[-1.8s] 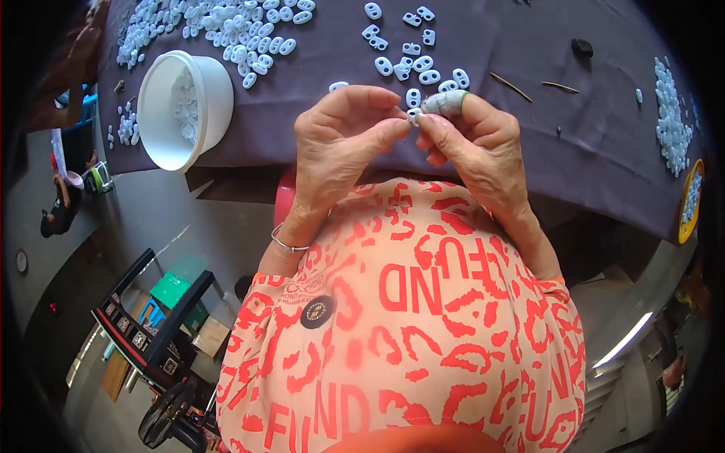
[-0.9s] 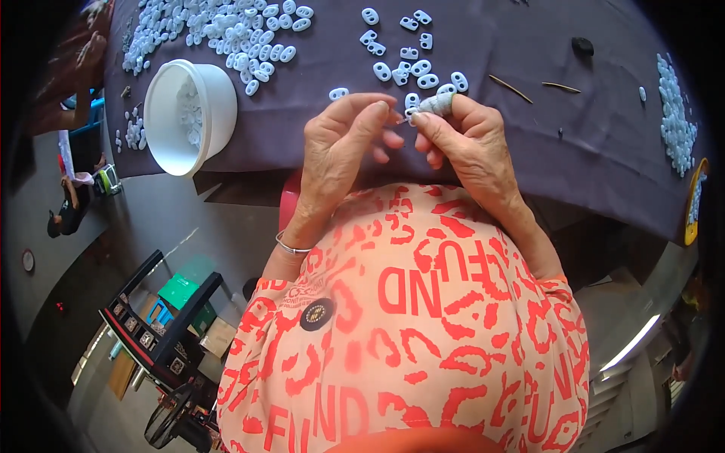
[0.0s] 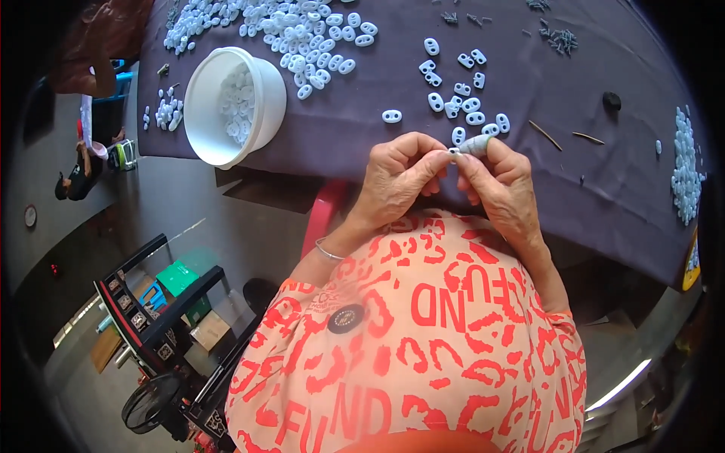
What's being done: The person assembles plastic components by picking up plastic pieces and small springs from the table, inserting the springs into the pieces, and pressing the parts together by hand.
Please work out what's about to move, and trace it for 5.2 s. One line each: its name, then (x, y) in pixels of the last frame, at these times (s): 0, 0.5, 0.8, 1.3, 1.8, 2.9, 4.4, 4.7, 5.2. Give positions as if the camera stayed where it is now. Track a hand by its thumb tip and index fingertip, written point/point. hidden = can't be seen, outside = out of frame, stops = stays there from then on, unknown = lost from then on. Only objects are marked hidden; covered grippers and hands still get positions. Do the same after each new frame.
white oval cord-lock housing: (392, 116) (392, 116) (404, 109) (430, 144) (434, 152) (439, 161) (438, 166) (437, 159) (438, 168)
white two-hole plastic plunger: (454, 153) (464, 142) (465, 144) (461, 144) (454, 149) (444, 158) (442, 162) (441, 154) (442, 162)
left hand: (443, 153)/(444, 155) (386, 126)/(368, 118) (404, 112)/(392, 106) (416, 138)/(422, 129) (417, 148)/(423, 139) (426, 156)/(430, 152) (430, 162)/(431, 156) (421, 150)/(424, 150) (424, 157)/(430, 156)
right hand: (461, 155)/(456, 159) (470, 145)/(463, 151) (471, 147)/(465, 151) (468, 149)/(464, 154) (462, 149)/(458, 154) (453, 159)/(451, 165) (448, 164)/(448, 172) (454, 158)/(451, 153) (451, 161)/(450, 164)

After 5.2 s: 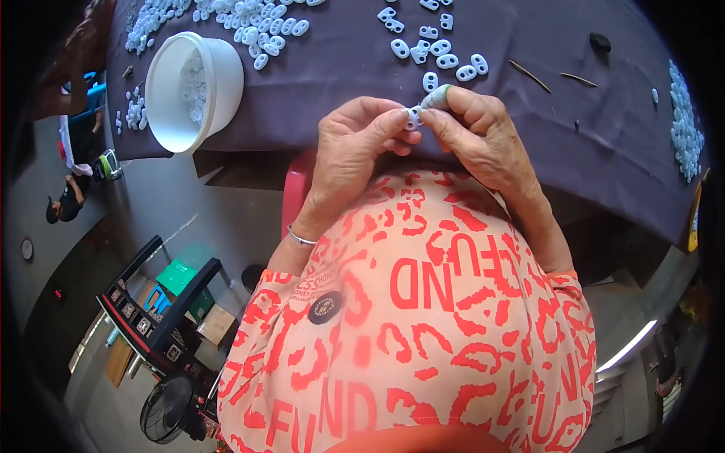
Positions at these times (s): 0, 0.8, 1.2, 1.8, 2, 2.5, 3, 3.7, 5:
white oval cord-lock housing: (411, 119) (401, 110) (405, 101) (411, 113) (413, 114) (413, 120) (411, 119) (412, 118) (405, 111)
white two-hole plastic plunger: (417, 114) (406, 105) (410, 99) hidden hidden hidden hidden hidden (410, 109)
left hand: (395, 110)/(402, 109) (387, 101)/(393, 102) (383, 95)/(391, 94) (391, 106)/(401, 107) (396, 106)/(405, 109) (401, 112)/(410, 116) (397, 114)/(408, 115) (399, 112)/(409, 114) (389, 107)/(401, 111)
right hand: (426, 112)/(426, 116) (413, 108)/(421, 112) (407, 118)/(426, 101) (414, 122)/(434, 119) (413, 122)/(433, 121) (413, 128)/(430, 126) (408, 129)/(425, 126) (412, 128)/(429, 127) (424, 118)/(422, 98)

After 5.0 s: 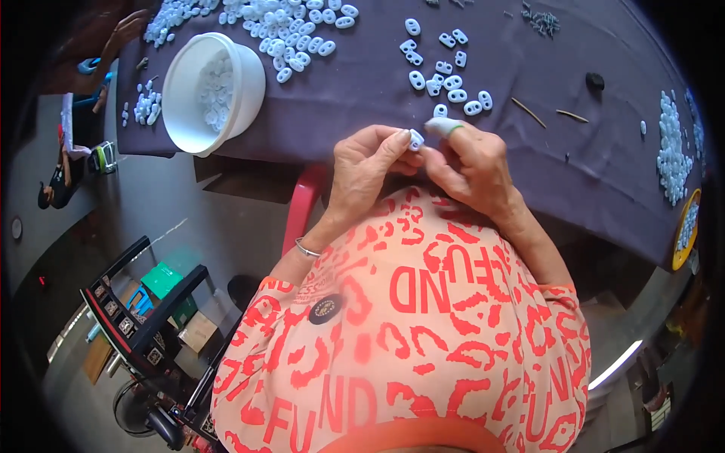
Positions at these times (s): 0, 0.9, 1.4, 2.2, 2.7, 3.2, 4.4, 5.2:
white two-hole plastic plunger: (415, 58) (466, 64) (495, 71) (453, 120) (444, 133) hidden (438, 127) (449, 127)
small metal spring: hidden hidden outside (436, 124) (436, 136) (435, 136) (430, 130) (437, 130)
left hand: (401, 134)/(410, 139) (341, 37)/(334, 27) outside (427, 120)/(419, 104) (430, 140)/(422, 121) (427, 138)/(419, 120) (423, 131)/(423, 129) (425, 128)/(423, 121)
right hand: (431, 147)/(432, 129) (412, 59)/(420, 55) (493, 77)/(498, 74) (459, 125)/(457, 122) (451, 138)/(452, 137) unknown

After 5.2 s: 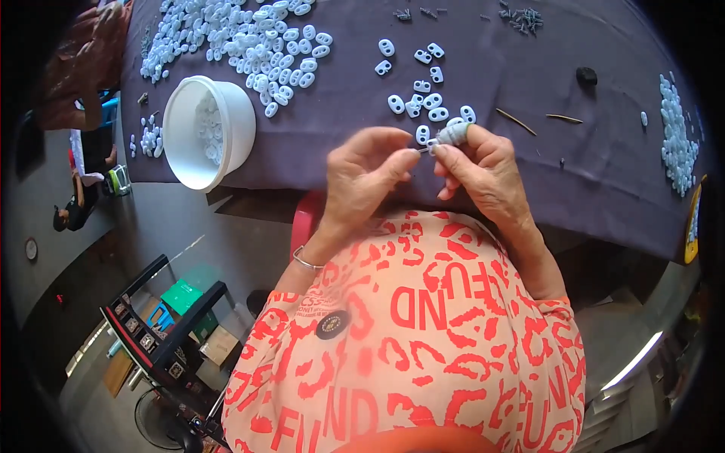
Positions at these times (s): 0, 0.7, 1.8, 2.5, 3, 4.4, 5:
white oval cord-lock housing: (395, 104) (384, 121) (390, 131) (398, 161) (402, 163) (408, 172) (407, 162)
white two-hole plastic plunger: (433, 146) (442, 139) (441, 142) (420, 152) (417, 156) (414, 166) (412, 158)
small metal spring: (423, 149) (433, 142) (431, 145) (409, 157) (409, 160) hidden hidden
left hand: (409, 149)/(408, 141) (383, 130)/(375, 116) (387, 134)/(380, 124) (386, 160)/(390, 145) (390, 162)/(394, 148) (402, 170)/(400, 161) (401, 165)/(400, 156)
right hand: (436, 149)/(433, 151) (448, 142)/(443, 141) (448, 144)/(442, 143) (427, 156)/(424, 156) (424, 160)/(424, 160) (421, 167)/(421, 173) (416, 164)/(416, 167)

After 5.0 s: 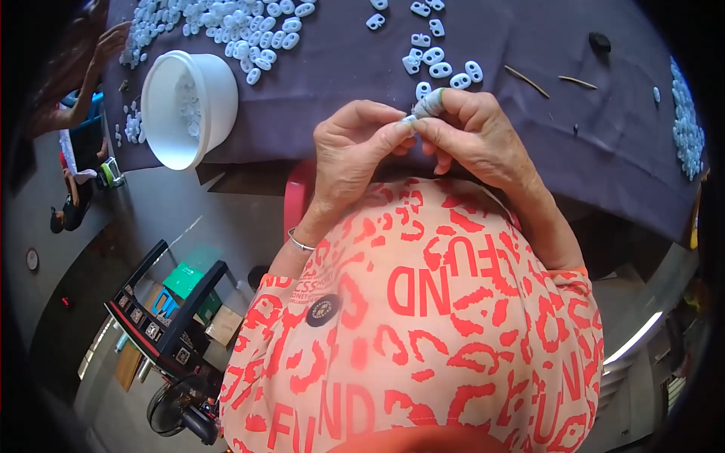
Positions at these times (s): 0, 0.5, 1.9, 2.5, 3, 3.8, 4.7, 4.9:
white oval cord-lock housing: (408, 121) (412, 121) (424, 135) (418, 132) (415, 133) hidden hidden hidden
left hand: (401, 126)/(399, 116) (395, 115)/(400, 112) (415, 130)/(419, 132) (408, 130)/(415, 132) (407, 127)/(414, 130) (298, 24)/(291, 25) (387, 38)/(393, 30) (400, 35)/(408, 30)
right hand: (418, 124)/(418, 127) (411, 136)/(431, 126) (419, 141)/(443, 140) (418, 142)/(434, 136) (415, 139)/(433, 136) (440, 49)/(447, 42) (416, 42)/(409, 31) (422, 41)/(419, 34)

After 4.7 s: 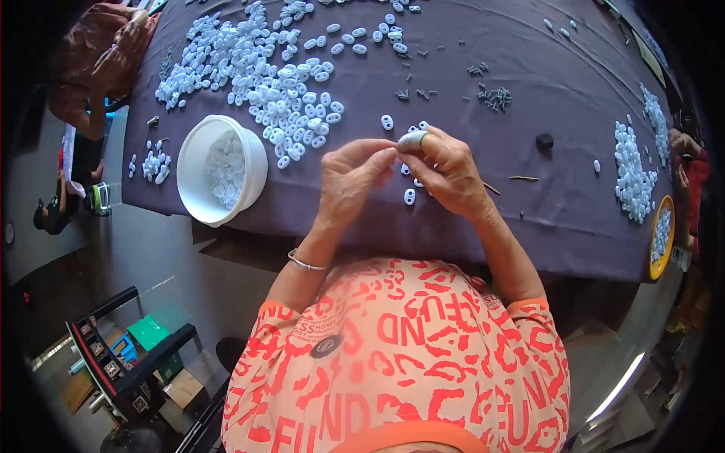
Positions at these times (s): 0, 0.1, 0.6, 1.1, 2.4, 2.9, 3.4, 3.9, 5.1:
white two-hole plastic plunger: hidden hidden (457, 125) (452, 134) (404, 205) (405, 202) (408, 202) (409, 202) (419, 204)
small metal spring: hidden hidden hidden (407, 94) (402, 209) (401, 205) (401, 203) (405, 202) (414, 207)
left hand: (390, 152)/(393, 145) (399, 151)/(404, 146) (400, 76)/(388, 70) (407, 104)/(400, 98) (397, 212)/(392, 188) (396, 205)/(390, 183) (390, 201)/(393, 199) (401, 201)/(402, 201) (411, 209)/(410, 210)
right hand: (408, 156)/(405, 147) (413, 156)/(411, 149) (462, 128)/(467, 126) (458, 140)/(462, 136) (410, 208)/(407, 205) (410, 204)/(406, 201) (413, 201)/(407, 201) (414, 198)/(409, 199) (423, 206)/(420, 211)

